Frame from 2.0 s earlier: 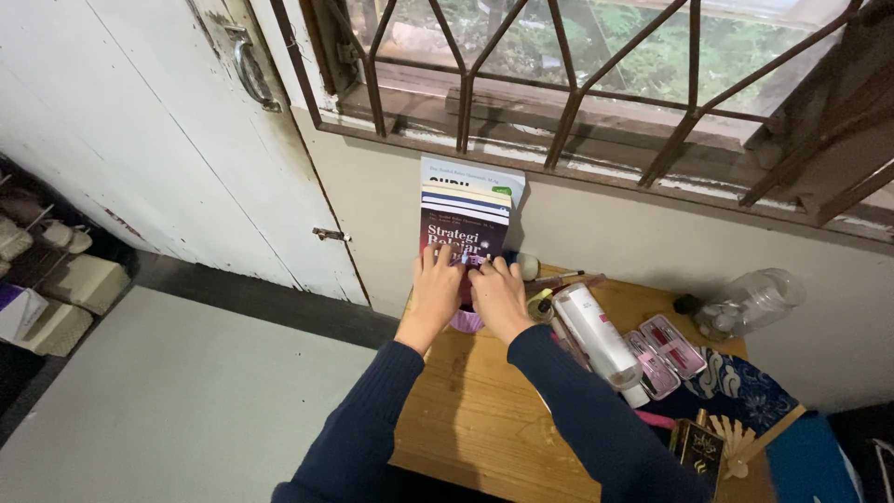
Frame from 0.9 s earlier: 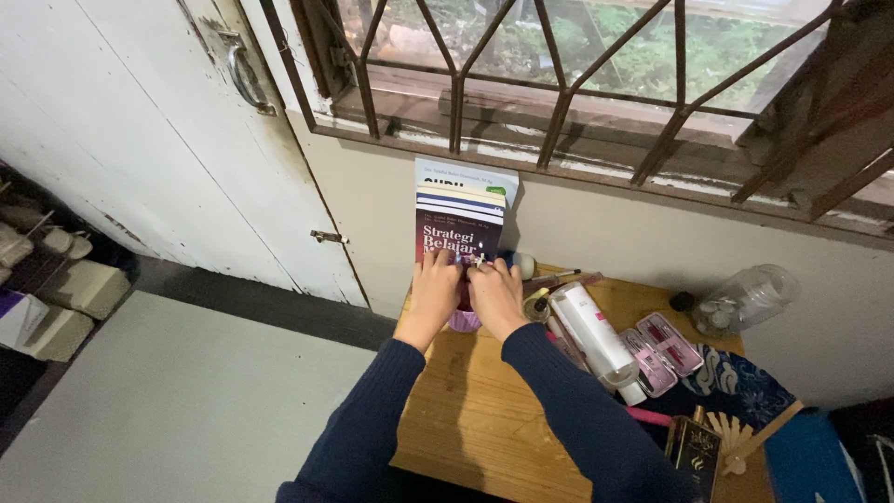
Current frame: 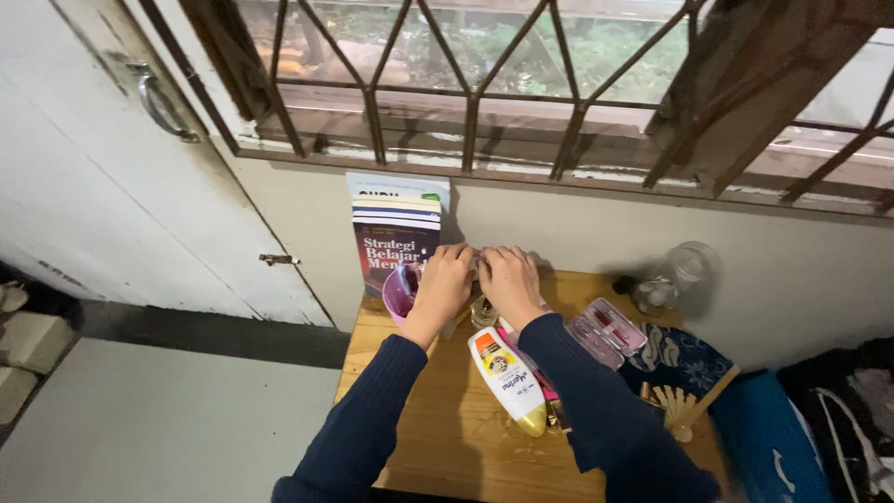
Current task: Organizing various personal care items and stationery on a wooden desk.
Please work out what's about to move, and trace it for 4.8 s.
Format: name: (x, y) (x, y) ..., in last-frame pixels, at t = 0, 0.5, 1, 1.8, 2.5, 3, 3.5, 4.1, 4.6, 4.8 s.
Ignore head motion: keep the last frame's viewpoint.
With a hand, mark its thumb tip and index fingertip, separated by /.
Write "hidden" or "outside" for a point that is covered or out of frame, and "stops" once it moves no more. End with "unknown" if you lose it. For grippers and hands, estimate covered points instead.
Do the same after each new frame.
pink lip gloss tube: hidden hidden hidden hidden hidden (552, 274) (549, 265) (478, 239) (426, 274) (418, 282)
left hand: (467, 272)/(471, 253) (519, 268)/(522, 256) (535, 276)/(536, 260) (535, 287)/(529, 283) (536, 286)/(531, 282) (534, 284)/(539, 270) (522, 268)/(535, 251) (470, 230)/(476, 222) (431, 239)/(422, 231) (420, 251)/(412, 247)
right hand: (483, 263)/(483, 258) (531, 263)/(533, 259) (551, 267)/(553, 260) (547, 281)/(537, 268) (544, 281)/(536, 270) (570, 277)/(564, 272) (560, 272)/(564, 261) (481, 245)/(481, 231) (429, 249)/(428, 233) (419, 263)/(417, 247)

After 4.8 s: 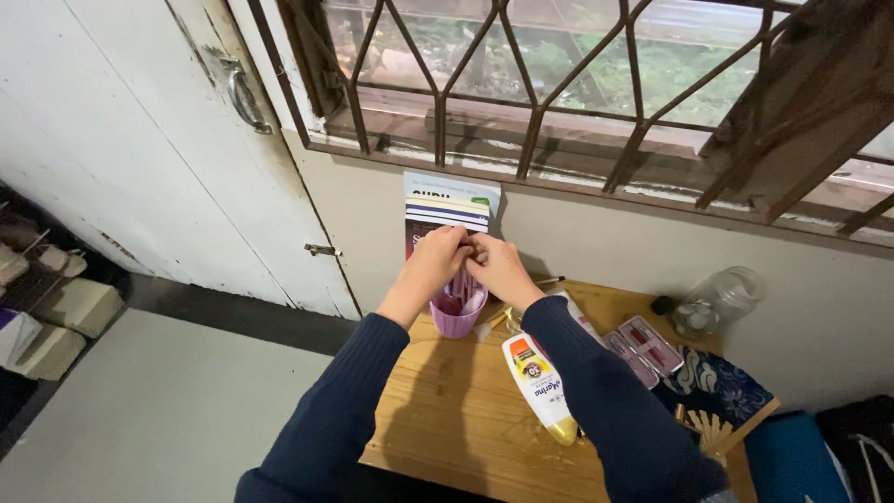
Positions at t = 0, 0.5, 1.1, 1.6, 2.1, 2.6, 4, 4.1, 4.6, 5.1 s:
pink lip gloss tube: (462, 277) (445, 282) (441, 291) (443, 293) hidden hidden hidden hidden hidden hidden
clear bottle with white cap and label: (581, 321) (581, 321) (581, 321) (581, 321) (581, 321) (581, 321) (581, 321) (581, 321) (579, 343) (579, 329)
left hand: (469, 247)/(462, 241) (445, 273)/(444, 267) (437, 281)/(441, 275) (439, 286)/(444, 281) (456, 279)/(460, 275) (523, 296)/(523, 281) (580, 398)/(601, 347) (577, 397)/(602, 348) (581, 396)/(606, 347) (600, 381)/(606, 327)
right hand: (466, 258)/(465, 243) (446, 282)/(445, 261) (443, 286)/(442, 270) (449, 287)/(444, 273) (472, 276)/(471, 265) (557, 290)/(562, 276) (604, 355)/(606, 349) (599, 361)/(600, 353) (588, 369)/(593, 354) (585, 354)/(593, 325)

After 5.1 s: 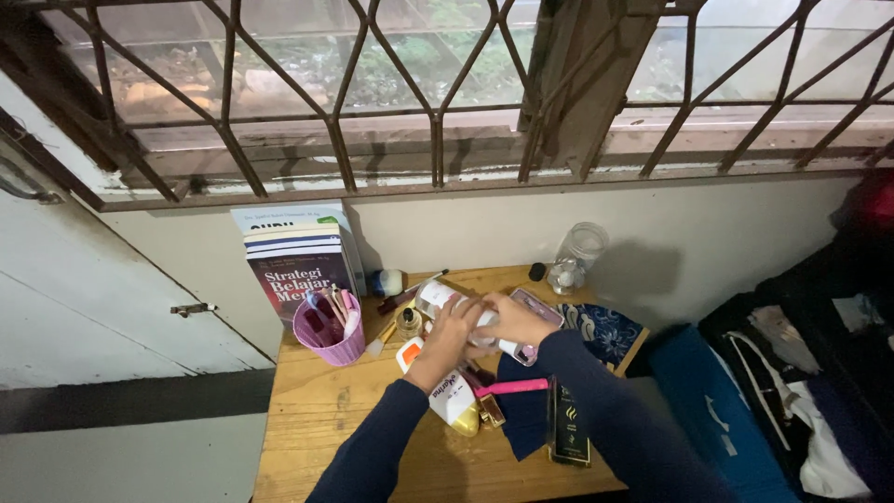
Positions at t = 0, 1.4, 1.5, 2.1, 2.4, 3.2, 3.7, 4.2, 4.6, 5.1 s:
clear bottle with white cap and label: (460, 314) (452, 274) (452, 273) (475, 271) (480, 268) (499, 256) stops
left hand: (493, 356)/(487, 303) (466, 291)/(445, 244) (464, 289)/(446, 242) (483, 272)/(472, 233) (487, 268)/(478, 231) (503, 257)/(495, 219) (499, 254)/(493, 216) (478, 275)/(474, 229) (458, 336)/(462, 324) (452, 361)/(457, 350)
right hand: (474, 335)/(480, 304) (445, 271)/(446, 247) (446, 269)/(447, 245) (464, 253)/(471, 240) (471, 250)/(479, 236) (491, 253)/(499, 227) (490, 249)/(503, 217) (502, 253)/(531, 233) (460, 351)/(457, 341) (461, 375)/(469, 361)

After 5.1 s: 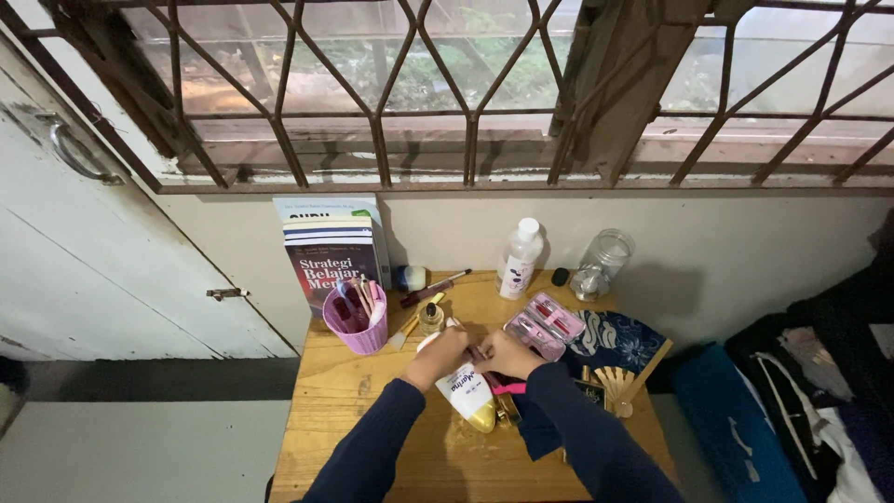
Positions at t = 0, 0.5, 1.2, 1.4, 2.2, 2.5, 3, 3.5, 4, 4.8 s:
dark red lip tint tube: (476, 354) (479, 336) (447, 232) (411, 230) (329, 297) (333, 308) hidden hidden hidden hidden
left hand: (469, 356)/(474, 346) (480, 338)/(487, 332) (440, 253)/(432, 244) (406, 255)/(401, 244) (347, 302)/(343, 282) (352, 313)/(345, 286) (346, 313)/(344, 294) (348, 306)/(345, 286) (405, 294)/(401, 266) (436, 330)/(433, 295)
right hand: (477, 370)/(486, 357) (484, 343)/(492, 336) (446, 238)/(455, 214) (416, 232)/(425, 212) (347, 294)/(348, 281) (351, 308)/(355, 296) (353, 306)/(350, 296) (359, 301)/(355, 290) (417, 274)/(417, 262) (441, 327)/(436, 293)

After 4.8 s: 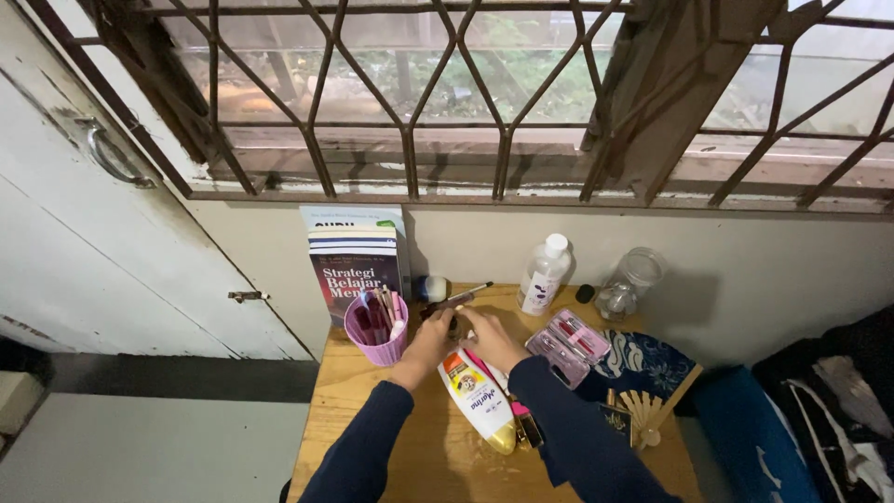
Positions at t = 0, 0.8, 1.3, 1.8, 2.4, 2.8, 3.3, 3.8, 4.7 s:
small glass perfume bottle with black cap: (455, 327) (484, 308) (506, 311) stops
slim white cosmetic tube: (491, 365) (491, 365) (491, 365) (491, 365) (491, 365) (491, 365) (476, 342) (473, 332) (399, 298)
left hand: (457, 345)/(455, 309) (488, 318)/(485, 290) (506, 321)/(508, 299) (504, 321)/(508, 288) (490, 325)/(488, 294) (476, 341)/(477, 326) (468, 343)/(470, 331) (470, 332)/(475, 321) (402, 250)/(399, 246)
right hand: (463, 343)/(459, 308) (492, 315)/(490, 292) (515, 319)/(511, 294) (511, 318)/(510, 296) (512, 322)/(517, 307) (481, 343)/(482, 342) (478, 341)/(475, 330) (475, 333)/(475, 322) (402, 261)/(406, 248)

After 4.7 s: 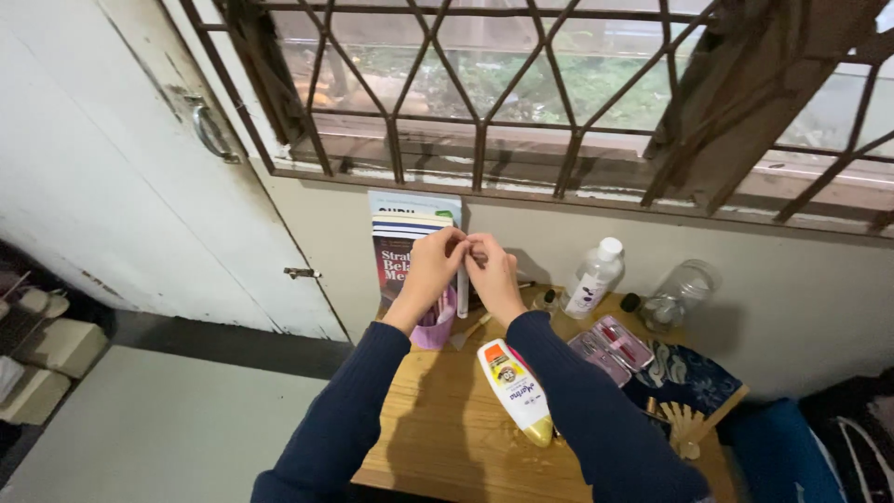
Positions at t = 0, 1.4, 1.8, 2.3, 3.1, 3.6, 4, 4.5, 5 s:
slim white cosmetic tube: (462, 285) (409, 309) stops
slim rose-beige makeup brush: (542, 362) (542, 362) (542, 362) (542, 362) (542, 362) (542, 362) (543, 362) (548, 340) (539, 294)
left hand: (467, 241)/(464, 237) (405, 299)/(403, 292) (400, 303)/(403, 290) (410, 294)/(409, 277) (512, 295)/(518, 268) (538, 348)/(543, 328) (542, 380)/(554, 367) (542, 346)/(546, 342) (528, 301)/(533, 292)
right hand: (465, 252)/(470, 240) (408, 308)/(410, 295) (414, 303)/(412, 289) (421, 294)/(418, 279) (524, 284)/(524, 266) (556, 323)/(555, 304) (568, 340)/(567, 322) (564, 329)/(562, 326) (545, 296)/(547, 285)

